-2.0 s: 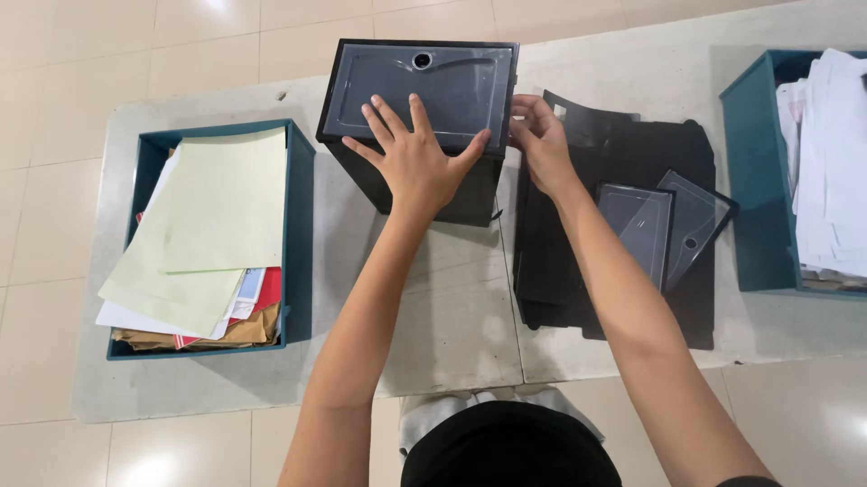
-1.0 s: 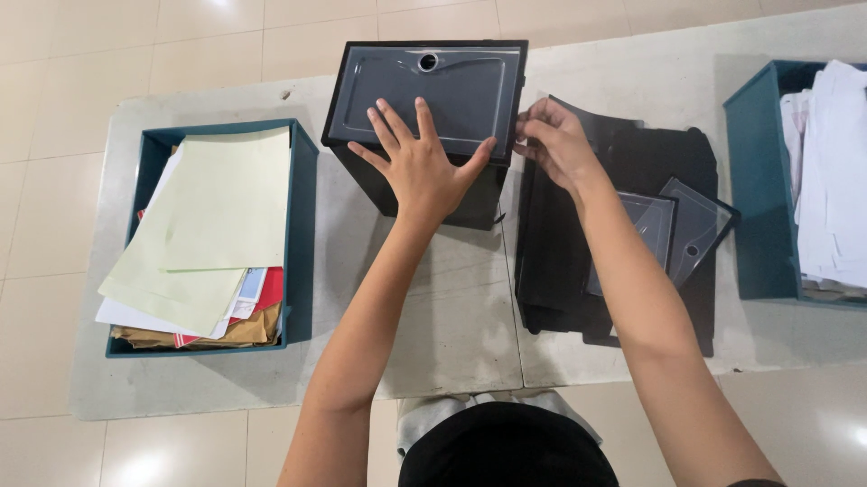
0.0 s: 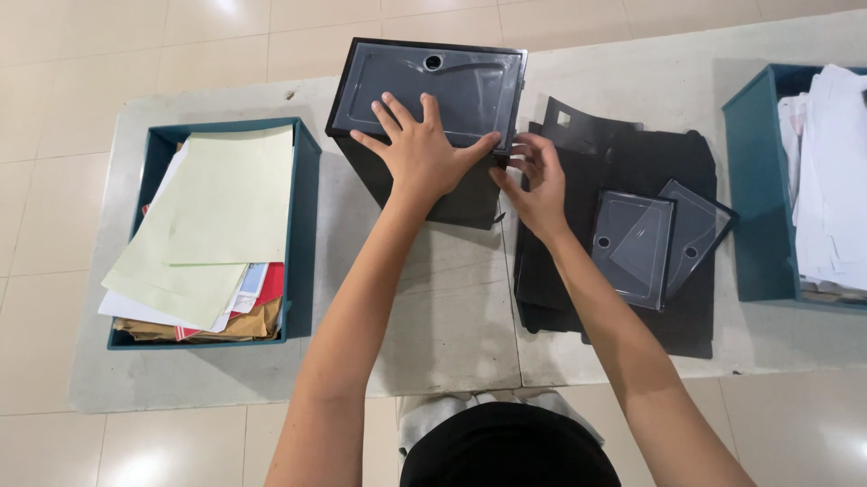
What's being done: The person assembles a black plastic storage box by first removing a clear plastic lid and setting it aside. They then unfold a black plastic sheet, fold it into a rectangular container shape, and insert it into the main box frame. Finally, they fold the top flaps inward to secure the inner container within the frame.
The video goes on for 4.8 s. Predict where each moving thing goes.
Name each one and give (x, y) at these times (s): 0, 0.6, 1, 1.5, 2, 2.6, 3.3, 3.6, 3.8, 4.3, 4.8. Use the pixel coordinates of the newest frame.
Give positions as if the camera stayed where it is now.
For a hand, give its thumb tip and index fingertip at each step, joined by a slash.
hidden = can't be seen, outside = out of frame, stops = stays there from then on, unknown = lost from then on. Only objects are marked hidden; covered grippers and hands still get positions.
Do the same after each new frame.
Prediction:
black plastic storage box with clear hinged lid: (427, 119) (421, 115) (417, 118) (435, 115) (455, 111) (415, 136) (413, 121) (413, 120) (409, 120) (409, 123) (411, 128)
left hand: (494, 143)/(421, 98) (491, 137)/(415, 90) (481, 138)/(414, 95) (375, 142)/(362, 111) (379, 139)/(372, 100) (433, 161)/(348, 82) (461, 150)/(438, 111) (479, 172)/(464, 115) (473, 200)/(460, 121) (465, 198)/(474, 137) (467, 204)/(470, 138)
right hand: (494, 170)/(515, 138) (489, 156)/(498, 146) (480, 163)/(488, 132) (488, 152)/(497, 134) (520, 159)/(524, 138) (444, 220)/(460, 178) (473, 180)/(482, 146) (481, 185)/(502, 149) (480, 189)/(488, 168) (474, 189)/(480, 172) (481, 194)/(484, 188)

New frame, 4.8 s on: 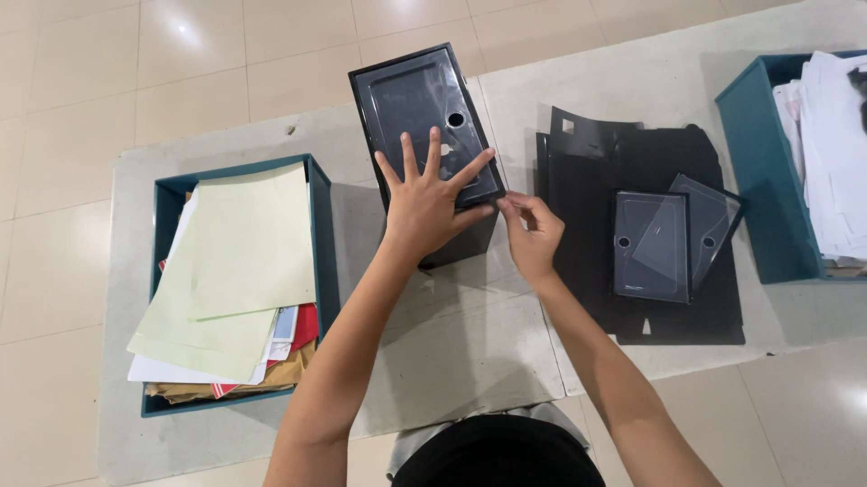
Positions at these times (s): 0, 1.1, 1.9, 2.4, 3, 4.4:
black plastic storage box with clear hinged lid: (428, 149) (427, 162) (423, 152) (427, 157) (431, 174) (437, 181)
left hand: (496, 215)/(491, 151) (433, 214)/(436, 162) (426, 194)/(424, 148) (397, 182)/(378, 153) (358, 188)/(342, 159) (422, 169)/(354, 119)
right hand: (503, 202)/(505, 197) (484, 178)/(493, 155) (505, 161)/(542, 125) (468, 186)/(461, 162) (496, 180)/(494, 153) (455, 150)/(491, 95)

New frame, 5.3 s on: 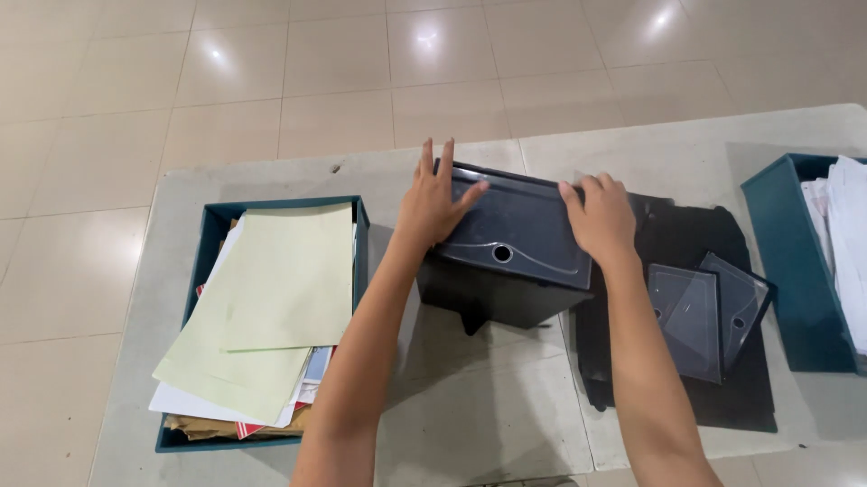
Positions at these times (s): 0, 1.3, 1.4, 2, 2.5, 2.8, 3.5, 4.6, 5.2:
black plastic storage box with clear hinged lid: (507, 241) (511, 259) (513, 260) (524, 258) (518, 253) (516, 249) (520, 249) (526, 241) (521, 240)
left hand: (487, 187)/(446, 141) (452, 211)/(442, 209) (456, 217)/(442, 213) (471, 241)/(460, 221) (460, 228)/(463, 208) (455, 228)/(446, 198) (464, 230)/(450, 213) (463, 228)/(448, 185) (484, 232)/(450, 196)
right hand: (557, 188)/(572, 187) (564, 237)/(551, 220) (564, 237)/(552, 224) (573, 238)/(563, 216) (510, 251)/(482, 229) (470, 248)/(484, 242) (649, 178)/(631, 190) (644, 308)/(650, 212) (539, 302)/(590, 239)

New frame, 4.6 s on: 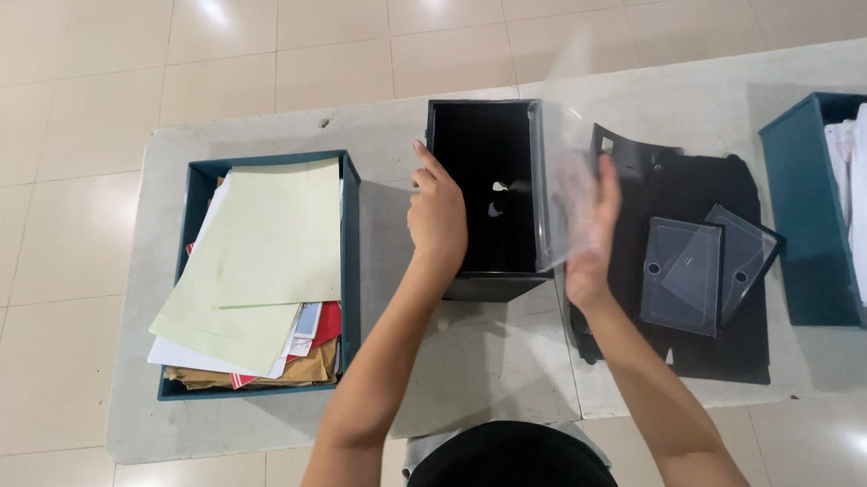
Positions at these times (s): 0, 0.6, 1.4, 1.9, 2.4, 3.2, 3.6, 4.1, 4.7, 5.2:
black plastic storage box with clear hinged lid: (488, 198) (486, 198) (482, 245) (479, 251) (487, 241) (500, 230) (497, 232) (500, 221) (498, 217) (495, 214)
left hand: (432, 189)/(412, 145) (453, 192)/(416, 157) (425, 171)/(392, 122) (424, 191)/(417, 187) (413, 196)/(401, 191) (433, 187)/(426, 175) (424, 185)/(423, 178) (425, 176)/(421, 171) (422, 174)/(421, 170) (423, 177)/(415, 167)
right hand: (592, 257)/(607, 161) (502, 258)/(552, 192) (539, 208)/(532, 178) (537, 207)/(532, 194) (535, 181)/(543, 165) (528, 158)/(531, 152) (524, 164)/(526, 155) (548, 147)/(555, 134) (562, 147)/(570, 134) (561, 140)/(565, 144)

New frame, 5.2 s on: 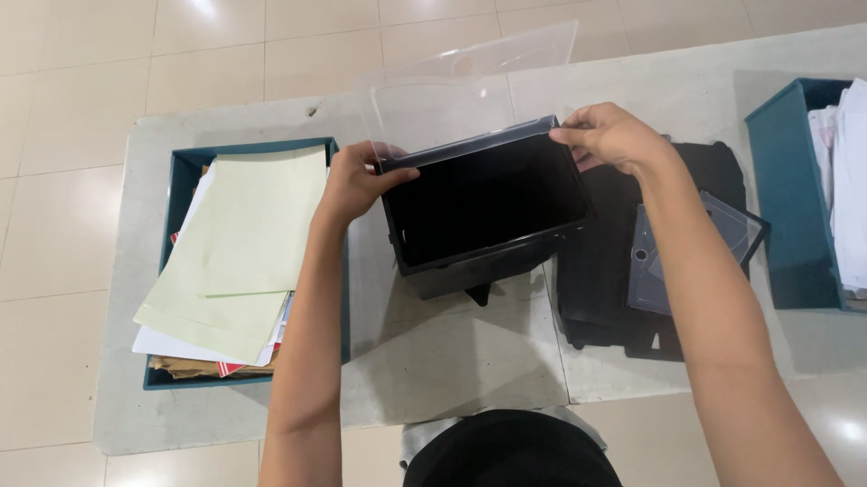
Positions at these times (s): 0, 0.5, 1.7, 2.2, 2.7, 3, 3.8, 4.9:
black plastic storage box with clear hinged lid: (485, 206) (488, 210) (478, 213) (460, 212) (455, 207) (458, 207) (453, 211) (464, 153)
left hand: (412, 167)/(404, 158) (403, 166)/(403, 150) (393, 164)/(397, 167) (370, 176)/(363, 174) (387, 132)/(373, 148) (383, 132)/(377, 149) (358, 154)/(364, 153) (404, 236)/(400, 212)
right hand: (552, 132)/(557, 136) (525, 148)/(537, 126) (525, 113)/(521, 136) (537, 139)/(543, 168) (547, 161)/(585, 148) (467, 271)/(494, 254) (506, 218)/(543, 148) (507, 219)/(516, 198)

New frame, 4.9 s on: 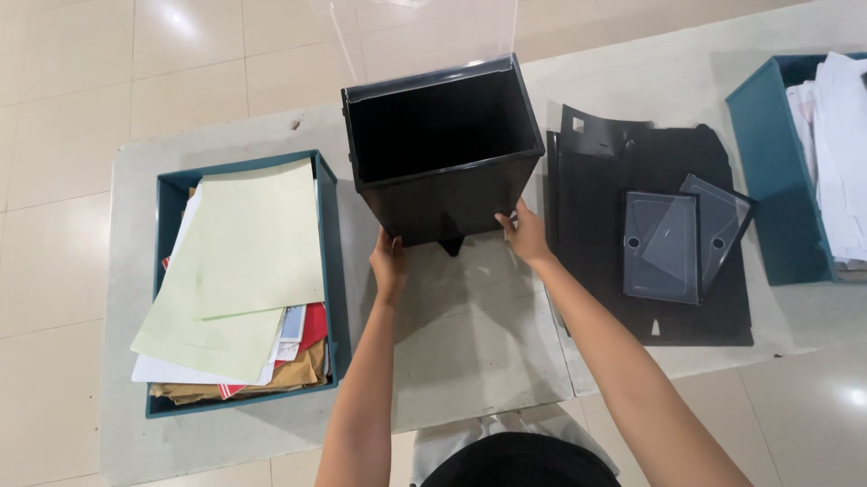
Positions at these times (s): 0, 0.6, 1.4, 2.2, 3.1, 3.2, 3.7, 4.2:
black plastic storage box with clear hinged lid: (444, 152) (450, 139) (460, 136) (458, 138) (433, 140) (434, 139) (409, 154) (397, 164)
left hand: (394, 241)/(388, 218) (400, 234)/(365, 207) (428, 182)/(423, 143) (428, 176)/(426, 144) (445, 180)/(438, 147) (446, 180)/(440, 147) (396, 190)/(354, 154) (334, 225)/(332, 205)
right hand: (495, 212)/(501, 190) (485, 257)/(488, 251) (460, 234)/(459, 237) (466, 235)/(466, 237) (491, 221)/(489, 210) (490, 220)/(489, 208) (504, 209)/(501, 192) (492, 182)/(478, 164)

